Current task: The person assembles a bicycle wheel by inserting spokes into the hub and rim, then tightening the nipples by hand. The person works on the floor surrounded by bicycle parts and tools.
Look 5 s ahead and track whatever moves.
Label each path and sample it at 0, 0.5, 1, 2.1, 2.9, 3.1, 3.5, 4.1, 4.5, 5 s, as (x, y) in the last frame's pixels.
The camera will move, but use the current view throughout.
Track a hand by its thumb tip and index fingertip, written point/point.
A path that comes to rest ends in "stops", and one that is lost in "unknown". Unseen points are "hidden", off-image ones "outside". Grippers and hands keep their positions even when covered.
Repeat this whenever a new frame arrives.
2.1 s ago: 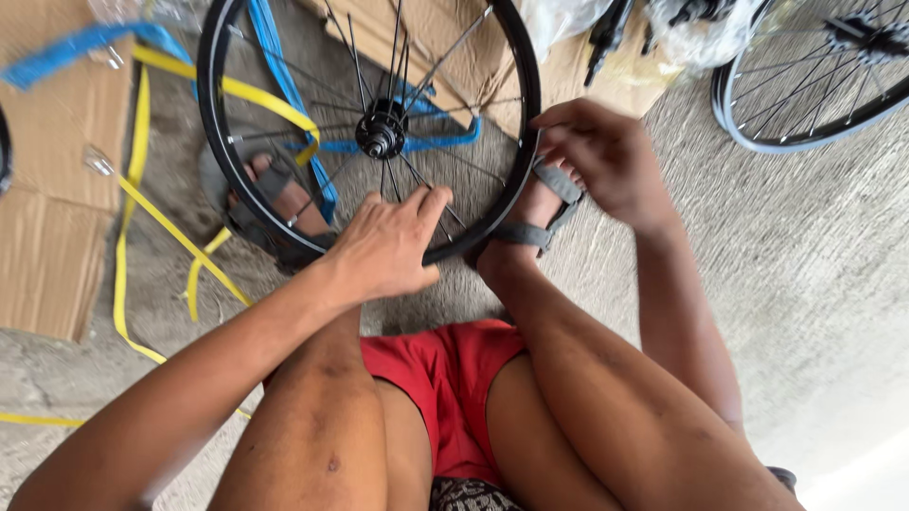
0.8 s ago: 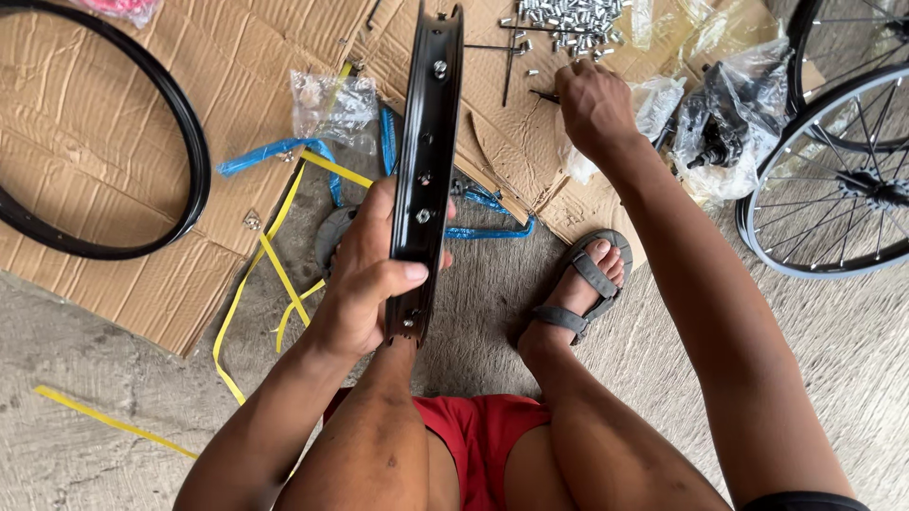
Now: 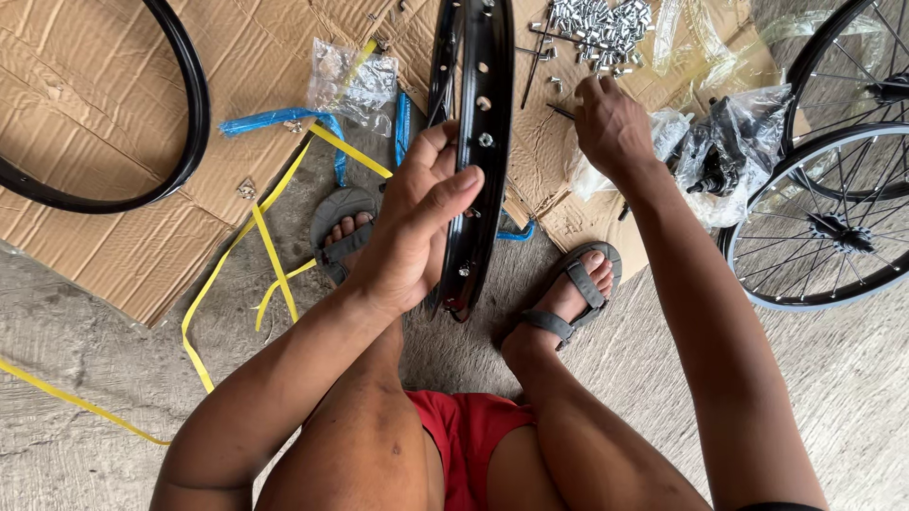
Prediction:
black spoked bicycle wheel: (472, 149) (468, 152) (472, 142) (496, 138) (504, 144) (505, 143) (496, 149) (502, 148) (504, 153) (506, 156)
small silver spoke nipple: hidden hidden hidden (577, 199) (587, 209) (591, 212) hidden hidden hidden hidden
left hand: (473, 180)/(476, 123) (468, 189)/(471, 128) (496, 173)/(486, 119) (562, 172)/(528, 120) (580, 183)/(548, 123) (582, 185)/(548, 124) (574, 180)/(542, 124) (581, 181)/(545, 126) (584, 186)/(547, 128) (590, 191)/(552, 132)
right hand: (578, 96)/(583, 95) (569, 66)/(577, 77) (594, 72)/(585, 68) (569, 208)/(589, 188) (583, 210)/(596, 195) (588, 208)/(600, 195) (589, 207)/(601, 196) (590, 201)/(601, 192) (588, 212)/(603, 197) (587, 213)/(615, 195)

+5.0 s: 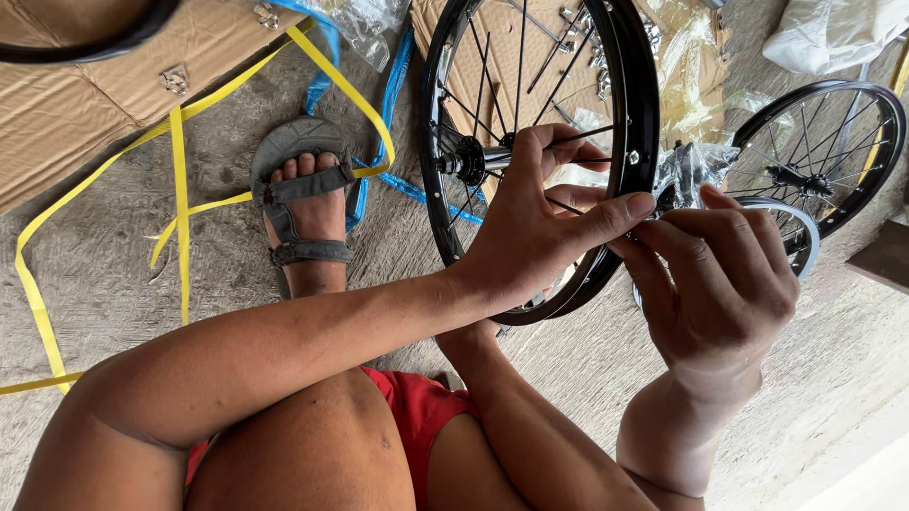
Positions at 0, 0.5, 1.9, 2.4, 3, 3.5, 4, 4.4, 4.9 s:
left hand: (632, 214)/(580, 139) (635, 214)/(581, 139) (637, 234)/(587, 151) (634, 236)/(588, 155) (642, 233)/(592, 157) (651, 234)/(595, 158) (652, 238)/(595, 162) (656, 238)/(598, 162) (665, 243)/(606, 162)
right hand: (610, 231)/(644, 222) (617, 235)/(639, 219) (607, 251)/(636, 234) (611, 243)/(635, 238) (611, 260)/(640, 238) (611, 262)/(647, 242) (616, 263)/(638, 243) (617, 264)/(642, 245) (623, 266)/(649, 246)

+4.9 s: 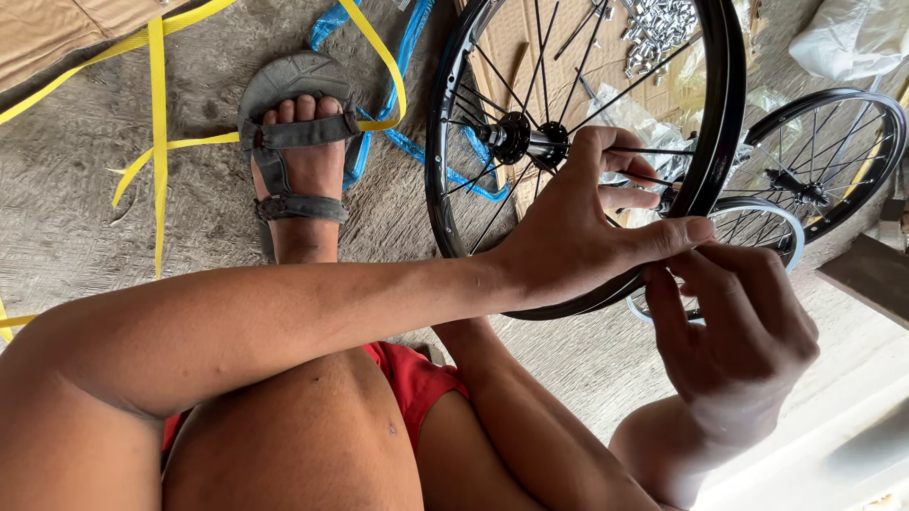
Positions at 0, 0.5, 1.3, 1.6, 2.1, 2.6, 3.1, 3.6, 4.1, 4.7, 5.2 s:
black spoked bicycle wheel: (581, 136) (581, 135) (581, 133) (581, 133) (582, 133) (580, 136) (575, 142) (571, 144) (573, 143) (565, 144) (563, 147)
left hand: (704, 240)/(635, 146) (708, 242)/(637, 149) (709, 242)/(636, 151) (708, 244)/(635, 152) (708, 245)/(637, 154) (708, 245)/(638, 157) (687, 259)/(632, 164) (595, 184)/(600, 180) (584, 172)/(584, 158) (605, 166)/(586, 185) (623, 172)/(579, 186)
right hand: (642, 258)/(676, 240) (645, 267)/(678, 252) (655, 266)/(677, 255) (654, 263)/(675, 256) (654, 268)/(674, 259) (655, 264)/(676, 264) (705, 224)/(715, 216) (677, 217)/(688, 210) (676, 215)/(688, 193) (660, 219)/(669, 198) (660, 220)/(666, 201)

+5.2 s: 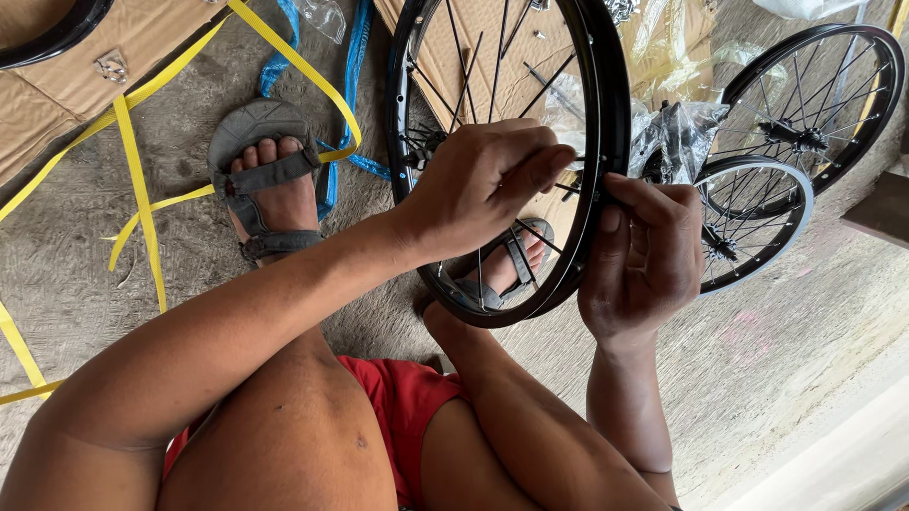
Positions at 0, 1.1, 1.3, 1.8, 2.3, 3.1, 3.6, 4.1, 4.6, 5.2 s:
small silver spoke nipple: hidden hidden hidden hidden (610, 172) (607, 172) (612, 173) (600, 183) (604, 189) (592, 197)
left hand: (568, 159)/(534, 180) (527, 213)/(513, 185) (531, 213)/(513, 190) (572, 217)/(547, 194) (590, 230)/(586, 173) (611, 236)/(575, 192) (608, 240)/(582, 191) (589, 259)/(573, 189) (594, 265)/(568, 195) (593, 272)/(574, 197)
right hand: (616, 201)/(618, 180) (527, 49)/(536, 28) (512, 40)/(514, 39) (526, 62)/(532, 56) (608, 181)/(621, 169) (607, 183)/(626, 171) (615, 179)/(625, 169) (602, 199)/(614, 178) (603, 195)/(619, 186) (592, 198)/(633, 214)

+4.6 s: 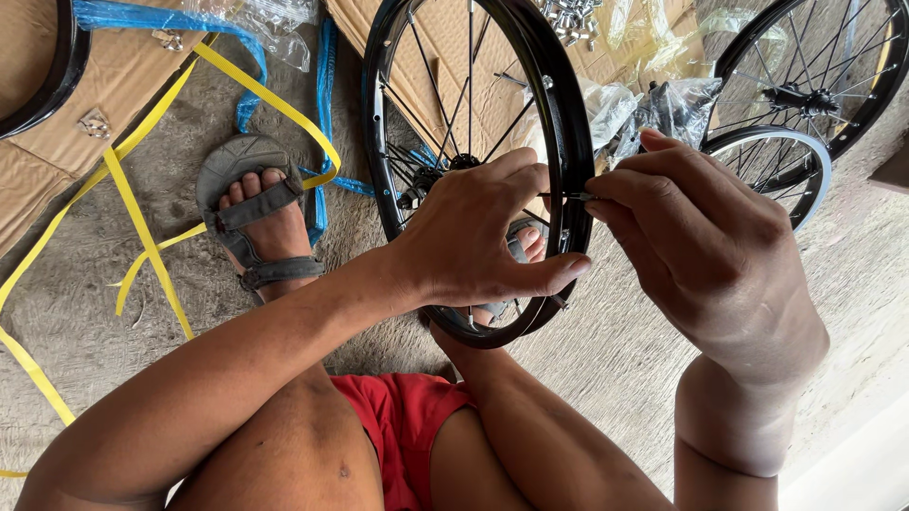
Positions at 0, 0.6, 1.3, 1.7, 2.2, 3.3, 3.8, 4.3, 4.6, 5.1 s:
small silver spoke nipple: (581, 196) (573, 203) (577, 194) hidden hidden (565, 154) (567, 164) (566, 171) (573, 167) (580, 173)
left hand: (585, 272)/(555, 198) (584, 279)/(561, 200) (581, 274)/(550, 200) (583, 269)/(532, 176) (574, 264)/(529, 168) (556, 262)/(554, 142) (558, 267)/(551, 155) (567, 271)/(554, 161) (569, 269)/(550, 161) (580, 272)/(553, 167)
right hand: (581, 203)/(596, 192) (573, 204)/(618, 217) (574, 197)/(596, 186) (595, 168)/(614, 163) (588, 177)/(608, 172) (573, 155)/(579, 136) (579, 167)/(583, 148) (571, 180)/(590, 163) (576, 172)/(590, 156) (584, 169)/(594, 154)

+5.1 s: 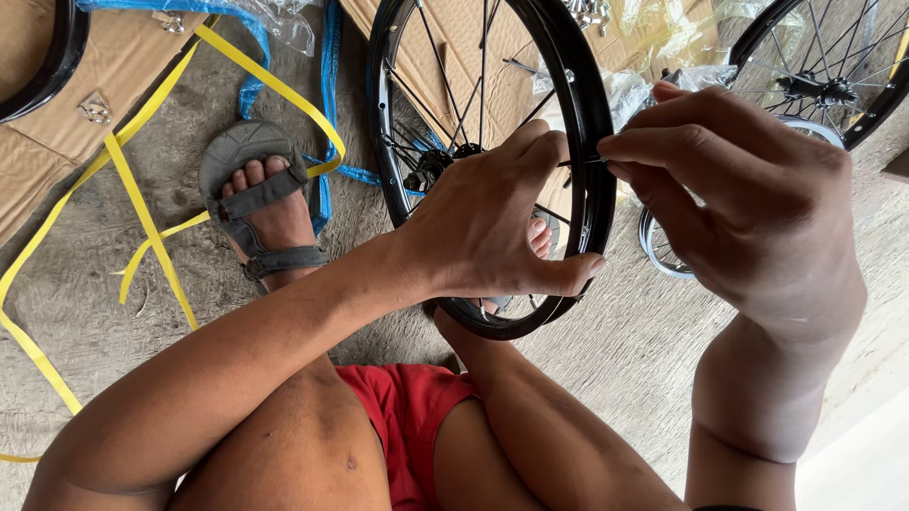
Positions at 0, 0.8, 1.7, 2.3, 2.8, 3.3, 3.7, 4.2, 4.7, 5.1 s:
black spoked bicycle wheel: (490, 150) (494, 159) (494, 161) (495, 159) (489, 159) (467, 150) (468, 192) (469, 239) (489, 167) (487, 164)
small silver spoke nipple: (601, 160) (603, 171) hidden hidden hidden hidden hidden hidden hidden (616, 196)
left hand: (595, 264)/(567, 155) (597, 275)/(565, 166) (599, 275)/(569, 162) (599, 278)/(581, 162) (574, 290)/(562, 191) (490, 300)/(500, 221) (445, 299)/(452, 230) (473, 302)/(483, 236) (545, 296)/(564, 203) (572, 293)/(587, 173)
right hand: (604, 157)/(617, 141) (603, 160)/(659, 173) (598, 156)/(650, 163) (660, 130)/(662, 118) (582, 107)/(607, 109) (515, 154)/(547, 120) (469, 213)/(530, 158) (532, 171)/(575, 122) (622, 179)/(625, 166) (603, 196)/(621, 180)

